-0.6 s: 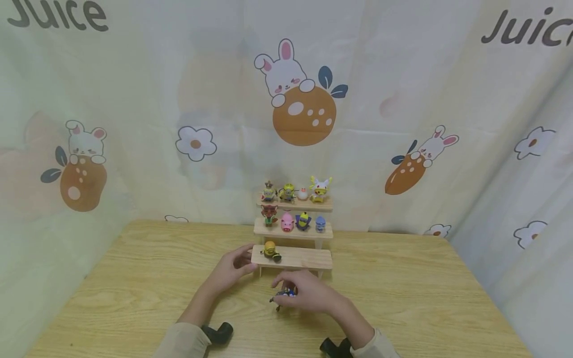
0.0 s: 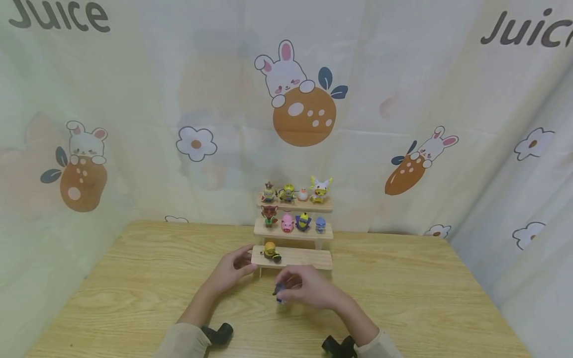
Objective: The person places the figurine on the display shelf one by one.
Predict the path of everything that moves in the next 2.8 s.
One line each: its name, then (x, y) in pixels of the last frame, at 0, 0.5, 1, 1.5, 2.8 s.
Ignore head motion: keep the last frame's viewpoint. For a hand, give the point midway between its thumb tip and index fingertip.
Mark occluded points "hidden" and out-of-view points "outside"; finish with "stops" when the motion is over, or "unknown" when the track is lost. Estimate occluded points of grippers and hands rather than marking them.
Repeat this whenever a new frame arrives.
small dark blue figurine: (281, 293) (294, 261) (296, 253) (294, 252) (291, 251)
right hand: (286, 286) (302, 255) (303, 245) stops

